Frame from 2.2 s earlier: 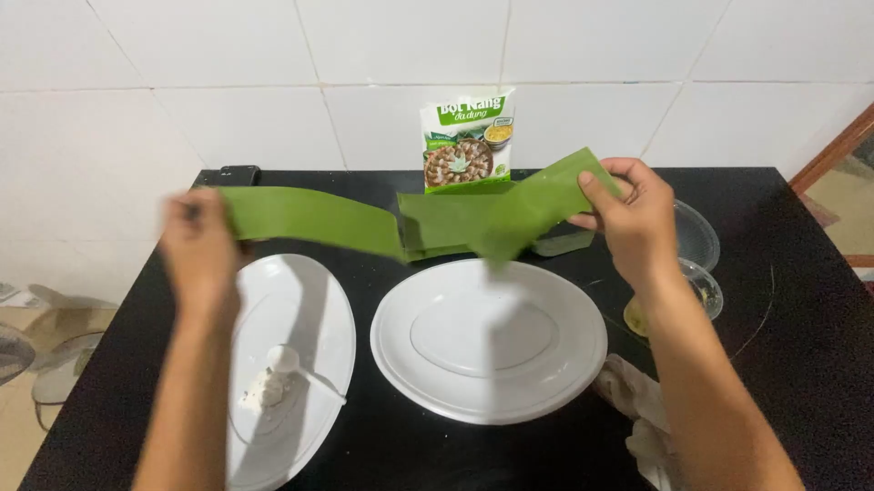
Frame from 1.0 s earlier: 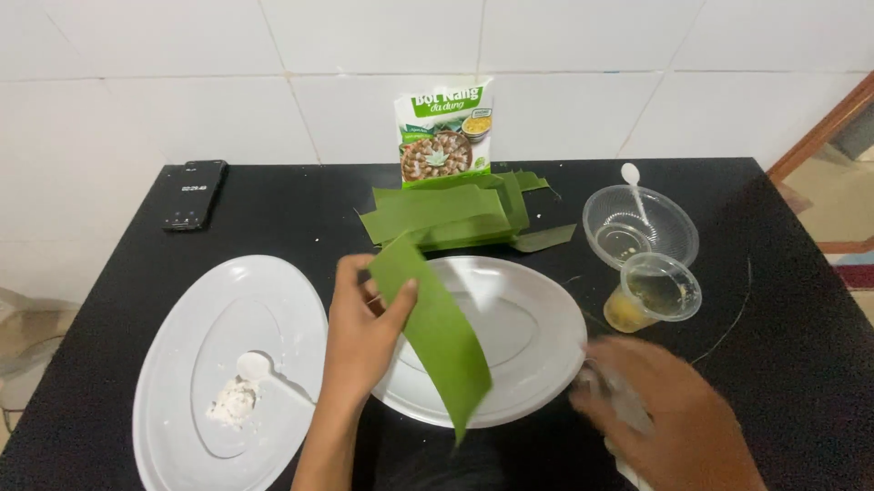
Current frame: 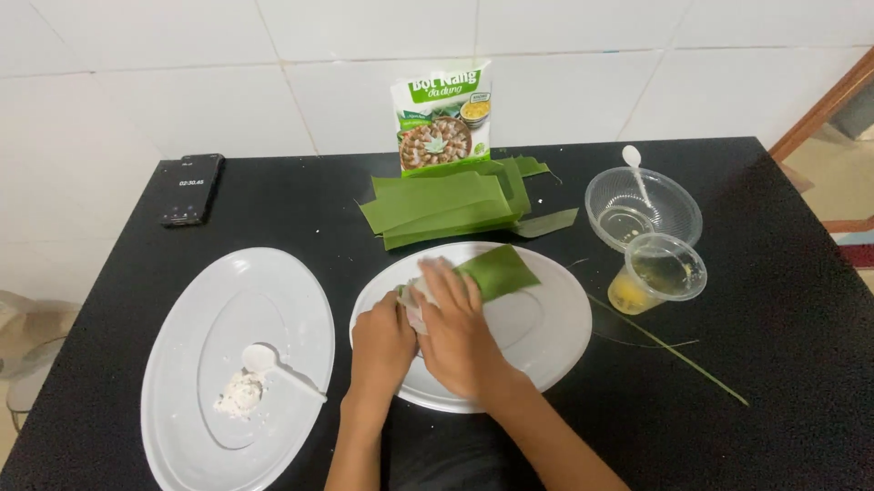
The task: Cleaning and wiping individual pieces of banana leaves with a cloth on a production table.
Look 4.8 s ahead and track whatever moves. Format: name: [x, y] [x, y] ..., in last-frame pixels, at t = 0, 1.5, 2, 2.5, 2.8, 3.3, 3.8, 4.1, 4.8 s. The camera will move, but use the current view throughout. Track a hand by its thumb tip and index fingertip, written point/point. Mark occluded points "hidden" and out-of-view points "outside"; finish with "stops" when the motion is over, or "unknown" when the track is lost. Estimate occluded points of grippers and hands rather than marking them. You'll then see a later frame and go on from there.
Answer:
banana leaf piece with a pointed corner: [471, 282] [401, 277] [416, 283] [418, 283] [422, 284] [420, 282] [422, 276] [405, 262] [470, 305]
beige and pink wiping cloth: [429, 295] [525, 309] [532, 321] [532, 321] [532, 321] [532, 321] [532, 321] [532, 321] [588, 276]
long thin green leaf rib: [668, 348] [668, 348] [652, 343] [684, 363] stops
left hand: [408, 304]/[411, 312] [337, 296]/[342, 323] [357, 296]/[360, 322] [363, 297]/[365, 321] [365, 297]/[365, 323] [362, 296]/[365, 322] [363, 292]/[375, 314] [358, 286]/[369, 285] [424, 316]/[400, 277]
right hand: [421, 323]/[411, 293] [505, 325]/[501, 281] [659, 366]/[661, 348] [758, 378]/[749, 378] [716, 368]/[709, 352] [707, 333]/[700, 326] [825, 208]/[846, 174] [640, 313]/[640, 291] [610, 304]/[596, 265]

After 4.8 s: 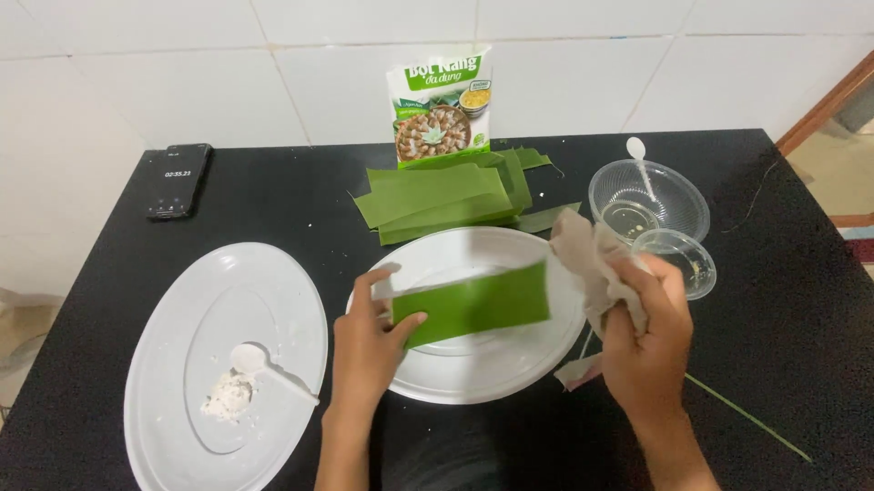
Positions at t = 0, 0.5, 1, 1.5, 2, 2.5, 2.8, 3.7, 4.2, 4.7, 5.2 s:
banana leaf piece with a pointed corner: [470, 304] [494, 300] [475, 305] [432, 305] [350, 246] [407, 303] [344, 290] [413, 298] [429, 308] [337, 265] [437, 316]
beige and pink wiping cloth: [595, 276] [435, 287] [460, 298] [485, 287] [481, 288] [488, 269] [477, 291] [452, 281] [484, 285] [487, 279] [575, 277]
left hand: [421, 315]/[396, 275] [420, 315]/[405, 277] [406, 314]/[397, 288] [359, 301]/[357, 290] [342, 287]/[321, 265] [398, 289]/[384, 271] [316, 278]/[312, 263] [407, 307]/[396, 269] [385, 305]/[375, 285] [299, 283]/[303, 284] [413, 345]/[429, 351]
right hand: [618, 305]/[604, 263] [408, 321]/[425, 326] [461, 332]/[450, 292] [482, 320]/[475, 279] [468, 325]/[467, 267] [484, 300]/[473, 276] [477, 322]/[464, 281] [442, 350]/[429, 298] [476, 338]/[466, 287] [489, 322]/[469, 289] [600, 262]/[595, 264]

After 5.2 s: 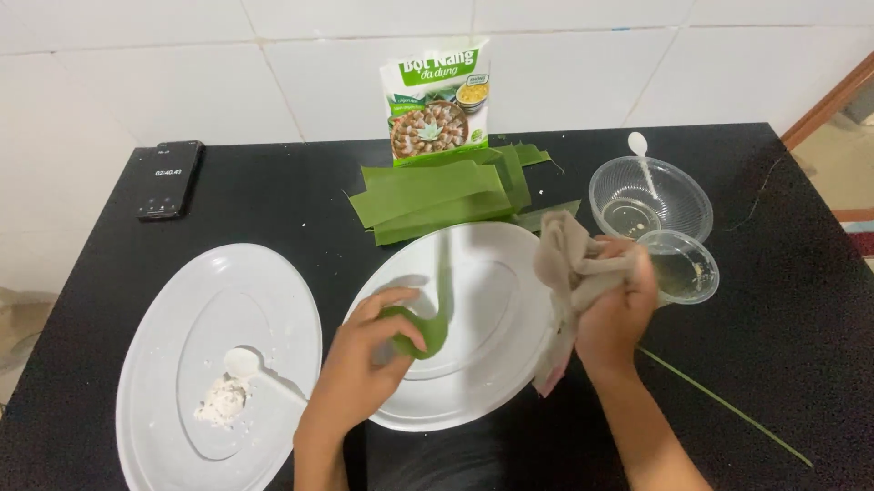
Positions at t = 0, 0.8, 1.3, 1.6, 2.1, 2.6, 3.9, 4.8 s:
banana leaf piece with a pointed corner: [432, 321] [432, 308] [411, 307] [413, 300] [350, 287] [436, 319] [435, 312] [377, 287]
beige and pink wiping cloth: [574, 280] [440, 264] [443, 289] [477, 274] [488, 274] [495, 262] [497, 278] [479, 278]
left hand: [407, 350]/[424, 357] [402, 323]/[405, 313] [383, 318]/[370, 289] [357, 312]/[328, 270] [290, 290]/[293, 279] [432, 236]/[429, 225] [388, 314]/[397, 310] [304, 286]/[313, 290]
right hand: [600, 263]/[595, 267] [469, 290]/[456, 276] [452, 340]/[447, 327] [474, 319]/[468, 298] [471, 312]/[481, 267] [443, 319]/[452, 332] [497, 300]/[498, 270] [479, 311]/[474, 284]

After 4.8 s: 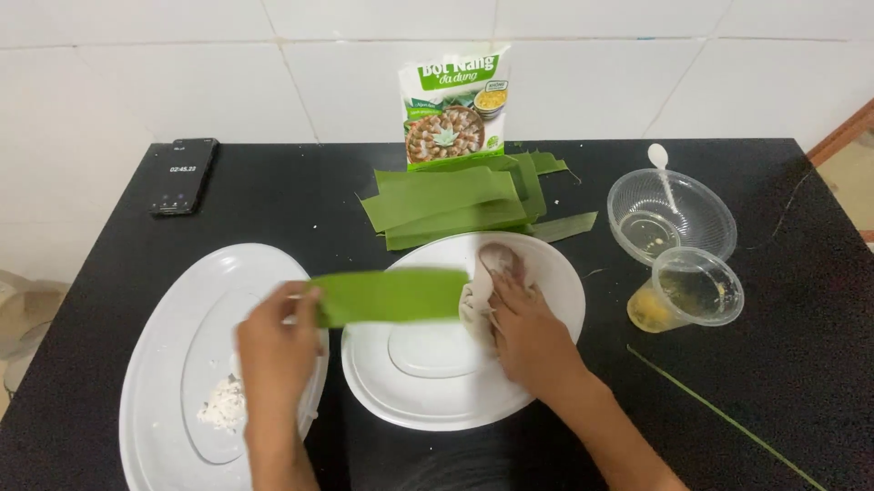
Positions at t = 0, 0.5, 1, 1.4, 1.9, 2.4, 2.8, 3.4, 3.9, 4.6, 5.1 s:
banana leaf piece with a pointed corner: [391, 296] [467, 298] [508, 308] [435, 322] [335, 345] [448, 336] [396, 320] [435, 356] [427, 350] [303, 205] [336, 196]
beige and pink wiping cloth: [494, 289] [588, 279] [449, 304] [482, 295] [482, 309] [500, 310] [489, 305] [459, 313] [479, 302] [502, 289] [502, 288]
left hand: [317, 293]/[325, 297] [403, 311]/[407, 292] [412, 334]/[412, 292] [381, 315]/[381, 296] [256, 278]/[253, 258] [443, 336]/[434, 305] [380, 306]/[395, 303] [422, 338]/[423, 311] [425, 340]/[411, 323] [267, 237]/[283, 224] [359, 226]/[352, 241]
right hand: [493, 323]/[488, 295] [613, 281]/[601, 267] [446, 356]/[447, 346] [479, 342]/[468, 313] [508, 319]/[493, 280] [488, 317]/[480, 317] [483, 323]/[480, 284] [469, 352]/[443, 326] [480, 350]/[466, 333] [486, 327]/[483, 309] [489, 327]/[479, 297]

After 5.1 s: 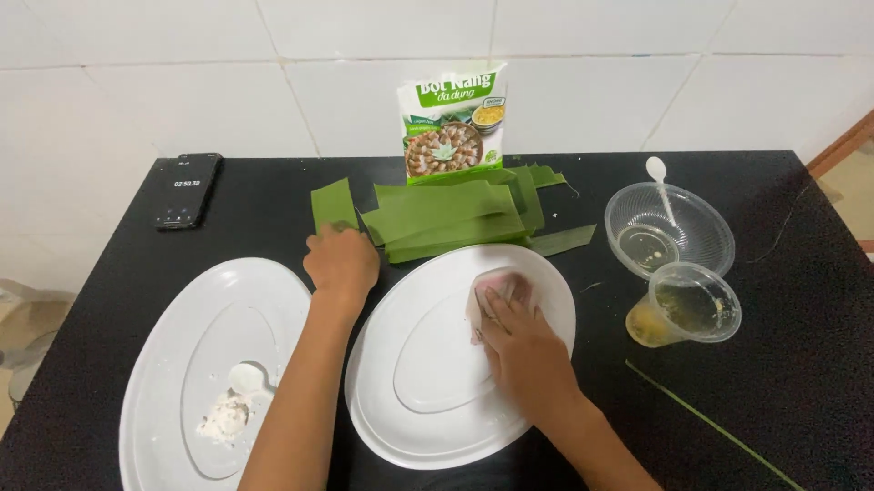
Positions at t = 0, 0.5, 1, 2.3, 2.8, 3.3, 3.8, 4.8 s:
banana leaf piece with a pointed corner: [335, 213] [330, 252] stops
rectangular banana leaf piece: [430, 210] [434, 209] [429, 223] [439, 344] [371, 331] [459, 343] [504, 340] [438, 361]
beige and pink wiping cloth: [500, 303] [496, 302] [545, 311] [502, 314] [503, 312] [577, 295] [454, 328] [495, 316]
empty white oval plate: [460, 356] [461, 356] [459, 357] [478, 362] stops
left hand: [358, 240]/[352, 254] [381, 227]/[363, 206] [352, 257]/[334, 287] [385, 330]/[397, 347] [299, 335]/[315, 337] [408, 378]/[412, 362] [414, 359]/[405, 320] [380, 360]/[374, 340]
right hand: [487, 342]/[477, 311] [487, 334]/[473, 308] [536, 303]/[529, 292] [492, 361]/[482, 329] [491, 355]/[481, 321] [595, 298]/[592, 268] [442, 386]/[431, 356] [484, 358]/[477, 323]

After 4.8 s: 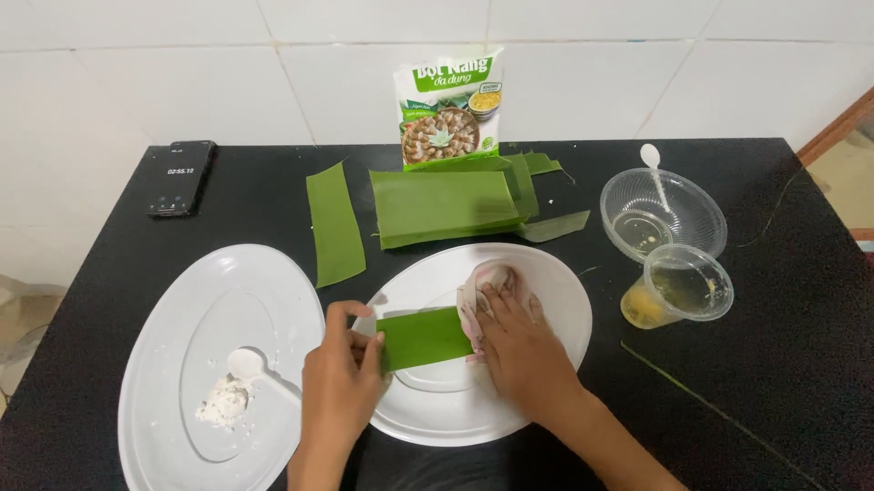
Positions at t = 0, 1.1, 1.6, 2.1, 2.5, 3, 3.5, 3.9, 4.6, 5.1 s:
rectangular banana leaf piece: [437, 336] [415, 237] [457, 222] [405, 289] [390, 274] [435, 281] [471, 308] [462, 310] stops
beige and pink wiping cloth: [492, 300] [492, 290] [491, 288] [501, 283] [494, 293] [561, 263] [460, 301] [459, 300] [466, 301] [470, 299]
left hand: [378, 342]/[372, 322] [304, 288]/[284, 250] [434, 288]/[439, 264] [472, 306]/[456, 295] [345, 262]/[353, 282] [391, 303]/[393, 264] [419, 313]/[422, 271] [401, 309]/[403, 278] stops
right hand: [481, 341]/[474, 306] [467, 329]/[473, 292] [490, 301]/[476, 280] [495, 295]/[498, 271] [502, 292]/[501, 258] [533, 270]/[545, 262] [435, 343]/[428, 304] [437, 348]/[437, 321] [447, 347]/[448, 325] [453, 344]/[452, 323]

